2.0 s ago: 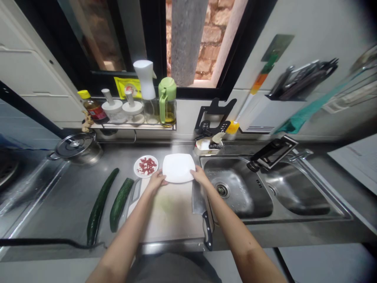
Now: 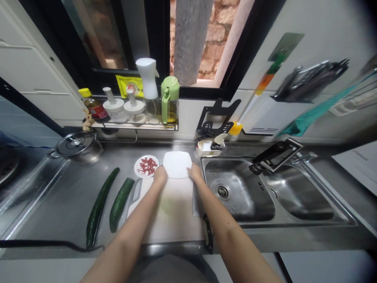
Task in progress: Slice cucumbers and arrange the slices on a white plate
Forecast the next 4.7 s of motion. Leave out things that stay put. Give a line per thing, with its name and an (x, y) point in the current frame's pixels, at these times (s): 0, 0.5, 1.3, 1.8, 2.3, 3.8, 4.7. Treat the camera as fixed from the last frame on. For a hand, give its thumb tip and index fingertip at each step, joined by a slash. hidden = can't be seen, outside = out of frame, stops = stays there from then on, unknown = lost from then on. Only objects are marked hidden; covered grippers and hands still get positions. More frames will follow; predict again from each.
short cut cucumber: (120, 204) (120, 204) (120, 201) (119, 201) (146, 209) (152, 210) (151, 210)
black-handled kitchen knife: (204, 215) (204, 215) (204, 215) (201, 213) (202, 211) (173, 208) (173, 209)
left hand: (163, 172)/(163, 171) (157, 181)/(157, 176) (129, 192)/(122, 182) (127, 193)/(124, 182) (152, 208)/(155, 194) (161, 204)/(166, 197) (161, 203)/(166, 196)
right hand: (188, 168)/(190, 165) (207, 183)/(206, 180) (211, 205)/(212, 204) (202, 210)/(207, 208) (201, 209)/(205, 211) (176, 212)/(175, 209) (178, 217)/(175, 211)

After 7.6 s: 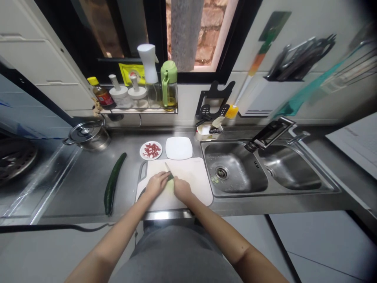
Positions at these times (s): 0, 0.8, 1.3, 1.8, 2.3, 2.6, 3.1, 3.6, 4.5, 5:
black-handled kitchen knife: (173, 178) (174, 179) (175, 181) (173, 178) (176, 184) (175, 181) (174, 180) (178, 187) (175, 180) (182, 188)
right hand: (178, 184)/(175, 181) (178, 185)/(175, 181) (179, 187)/(176, 184) (178, 184)/(175, 181) (180, 189)/(177, 186) (178, 187)/(176, 184) (178, 186)/(176, 182) (181, 192)/(179, 190) (179, 186)/(177, 183) (186, 192)/(184, 189)

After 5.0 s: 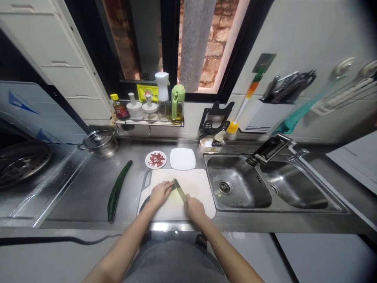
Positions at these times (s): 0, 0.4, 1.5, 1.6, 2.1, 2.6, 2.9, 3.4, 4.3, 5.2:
black-handled kitchen knife: (184, 199) (192, 195) (195, 196) (196, 195) (200, 194) (198, 194) (198, 195) (198, 192) (181, 190) (181, 193)
round cucumber slice: hidden hidden hidden (173, 179) (157, 174) stops
left hand: (170, 188)/(174, 182) (166, 183)/(167, 178) (176, 182)/(176, 181) (170, 178)/(170, 177) (155, 175)/(154, 173) (153, 173)/(154, 171) (153, 173)/(154, 172) (155, 174)/(156, 173) (171, 188)/(174, 184) (171, 188)/(174, 184)
right hand: (188, 202)/(186, 199) (194, 198)/(192, 197) (199, 197)/(192, 192) (201, 197)/(194, 192) (202, 198)/(198, 192) (201, 197)/(197, 193) (200, 198)/(197, 193) (199, 194)/(198, 197) (183, 193)/(183, 194) (183, 196)/(183, 196)

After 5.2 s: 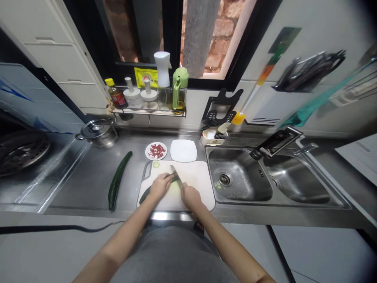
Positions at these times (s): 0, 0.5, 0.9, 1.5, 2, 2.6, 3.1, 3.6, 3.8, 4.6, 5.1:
black-handled kitchen knife: (181, 185) (184, 190) (182, 187) (178, 181) (181, 188) (177, 179) (180, 186) (176, 179) (179, 185) (176, 178) (180, 188)
right hand: (184, 188)/(183, 188) (187, 194)/(186, 194) (186, 191)/(184, 191) (182, 184)/(180, 184) (184, 190)/(182, 190) (180, 182)/(178, 181) (184, 191)/(182, 190) (180, 182)/(178, 181) (183, 190)/(180, 189) (179, 182)/(177, 181) (184, 193)/(182, 192)

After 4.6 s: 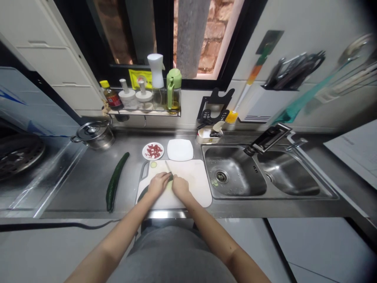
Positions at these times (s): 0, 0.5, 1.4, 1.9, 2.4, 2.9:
black-handled kitchen knife: (173, 177) (178, 186) (178, 186) (176, 183) (174, 180) (179, 187)
right hand: (176, 180)/(174, 179) (182, 191)/(179, 190) (182, 191)/(179, 190) (180, 187)/(177, 187) (178, 184)/(176, 183) (183, 191)/(180, 191)

